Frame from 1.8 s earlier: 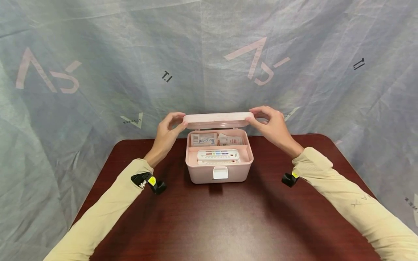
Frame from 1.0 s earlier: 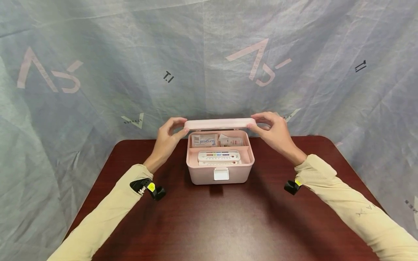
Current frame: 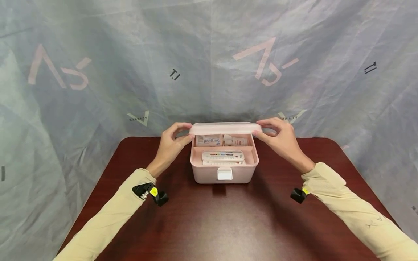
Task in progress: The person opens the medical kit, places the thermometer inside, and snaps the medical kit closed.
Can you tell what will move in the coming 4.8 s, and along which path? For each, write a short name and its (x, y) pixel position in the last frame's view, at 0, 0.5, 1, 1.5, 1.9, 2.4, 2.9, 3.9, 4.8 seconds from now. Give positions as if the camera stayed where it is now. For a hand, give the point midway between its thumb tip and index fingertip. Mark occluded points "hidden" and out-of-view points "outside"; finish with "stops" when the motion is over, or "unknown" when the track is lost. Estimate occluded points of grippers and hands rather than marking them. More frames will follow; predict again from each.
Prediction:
left hand: (193, 131) (193, 133) (193, 136) (193, 138) (193, 141) (193, 145) (194, 149) (195, 155) (195, 158)
right hand: (256, 128) (256, 130) (256, 135) (256, 136) (256, 139) (256, 142) (256, 147) (254, 153) (254, 155)

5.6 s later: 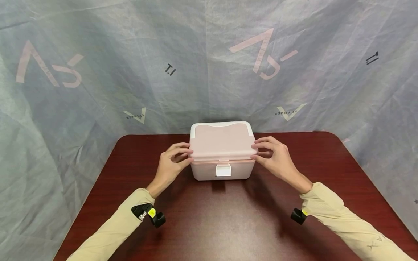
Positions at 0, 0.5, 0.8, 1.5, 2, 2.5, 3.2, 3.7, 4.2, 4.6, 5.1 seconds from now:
left hand: (193, 157) (193, 157) (193, 157) (195, 161) (202, 171) (215, 173) (218, 171) (218, 169) stops

